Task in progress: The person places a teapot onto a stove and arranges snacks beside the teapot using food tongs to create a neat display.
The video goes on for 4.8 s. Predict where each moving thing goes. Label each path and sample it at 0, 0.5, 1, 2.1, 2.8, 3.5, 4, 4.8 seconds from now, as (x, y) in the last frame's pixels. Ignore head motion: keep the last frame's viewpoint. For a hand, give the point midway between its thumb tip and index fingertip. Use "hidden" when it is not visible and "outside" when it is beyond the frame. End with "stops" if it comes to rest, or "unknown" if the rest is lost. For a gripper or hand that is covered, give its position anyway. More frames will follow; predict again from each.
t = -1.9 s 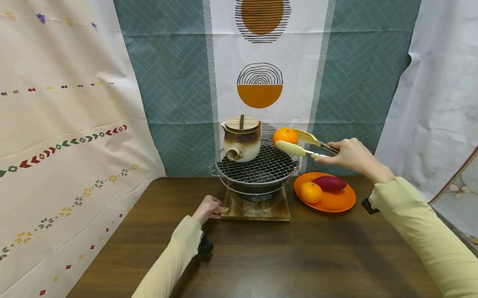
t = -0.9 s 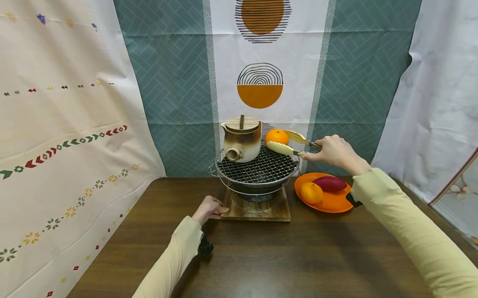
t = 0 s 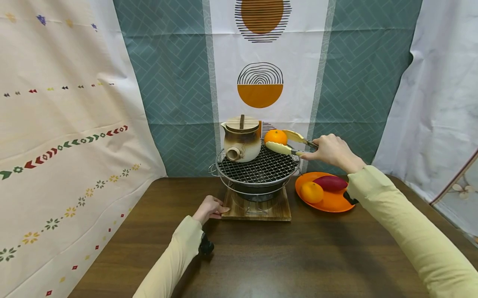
tongs with pale yellow tips: (295, 146) (294, 146) (293, 146) (297, 146) (309, 144) (323, 148) (329, 152) (339, 164)
right hand: (307, 156) (305, 156) (305, 157) (308, 156) (323, 157) (336, 161) (343, 167) (353, 181)

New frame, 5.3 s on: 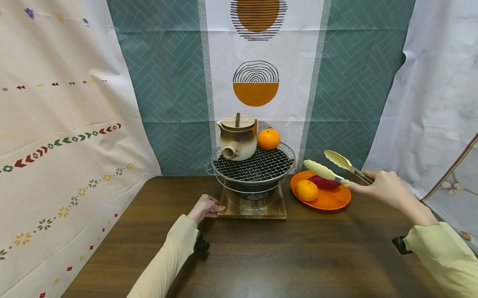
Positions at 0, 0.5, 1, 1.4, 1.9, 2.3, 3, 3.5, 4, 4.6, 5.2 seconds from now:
tongs with pale yellow tips: (341, 171) (340, 182) (337, 187) (335, 191) (332, 193) (330, 195) (328, 197) (326, 198) (326, 198) (326, 197) (331, 193)
right hand: (355, 187) (352, 194) (350, 199) (347, 203) (342, 204) (340, 202) (337, 204) (336, 204) (334, 208) (335, 210) (339, 203)

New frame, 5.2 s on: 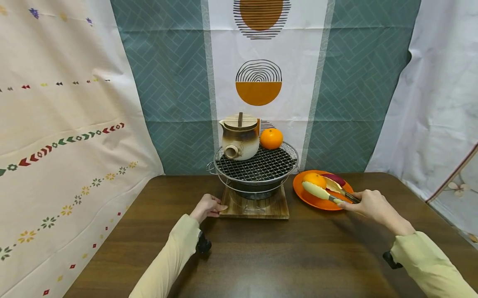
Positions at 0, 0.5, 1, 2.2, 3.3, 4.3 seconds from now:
tongs with pale yellow tips: (334, 193) (337, 188) (342, 182) (343, 165) (327, 156) (312, 159)
orange: (314, 183) (319, 176) (322, 169) (321, 151) (303, 144) (288, 148)
right hand: (342, 204) (347, 200) (351, 193) (353, 178) (336, 167) (325, 164)

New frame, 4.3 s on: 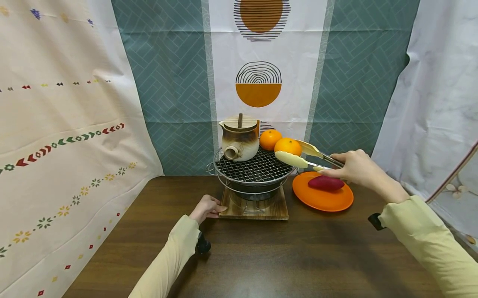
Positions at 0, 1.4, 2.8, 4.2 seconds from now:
tongs with pale yellow tips: (311, 160) (308, 161) (324, 152) (346, 167)
right hand: (324, 165) (320, 166) (336, 166) (363, 183)

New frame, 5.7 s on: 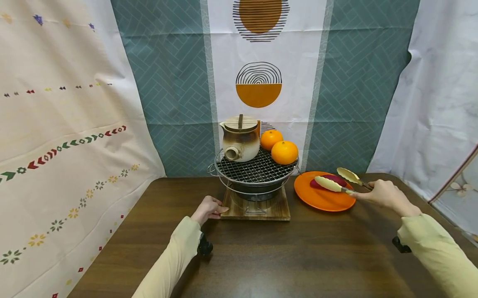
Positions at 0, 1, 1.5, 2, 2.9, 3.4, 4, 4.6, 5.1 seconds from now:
tongs with pale yellow tips: (346, 185) (345, 187) (344, 188) (345, 188) (346, 185) (348, 182) (350, 174) (351, 170) (353, 165)
purple sweet potato: (329, 181) (329, 181) (329, 181) (326, 181) (325, 176) (325, 171) (325, 163) (325, 157) (326, 151)
right hand: (361, 196) (360, 198) (360, 200) (359, 202) (359, 199) (359, 196) (360, 188) (361, 184) (364, 178)

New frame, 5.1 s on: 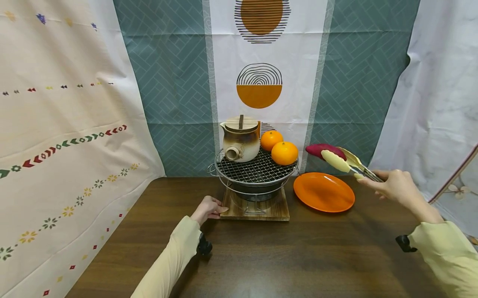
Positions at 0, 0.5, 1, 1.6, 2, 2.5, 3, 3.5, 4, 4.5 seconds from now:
tongs with pale yellow tips: (353, 166) (354, 163) (354, 157) (349, 154) (341, 154) (332, 158) (324, 164) (313, 171) (302, 176) (295, 176)
purple sweet potato: (326, 152) (325, 148) (323, 141) (315, 137) (305, 137) (294, 141) (283, 148) (272, 158) (263, 165) (258, 166)
right hand: (363, 179) (364, 177) (365, 170) (359, 168) (352, 168) (343, 169) (335, 172) (326, 178) (312, 182) (305, 181)

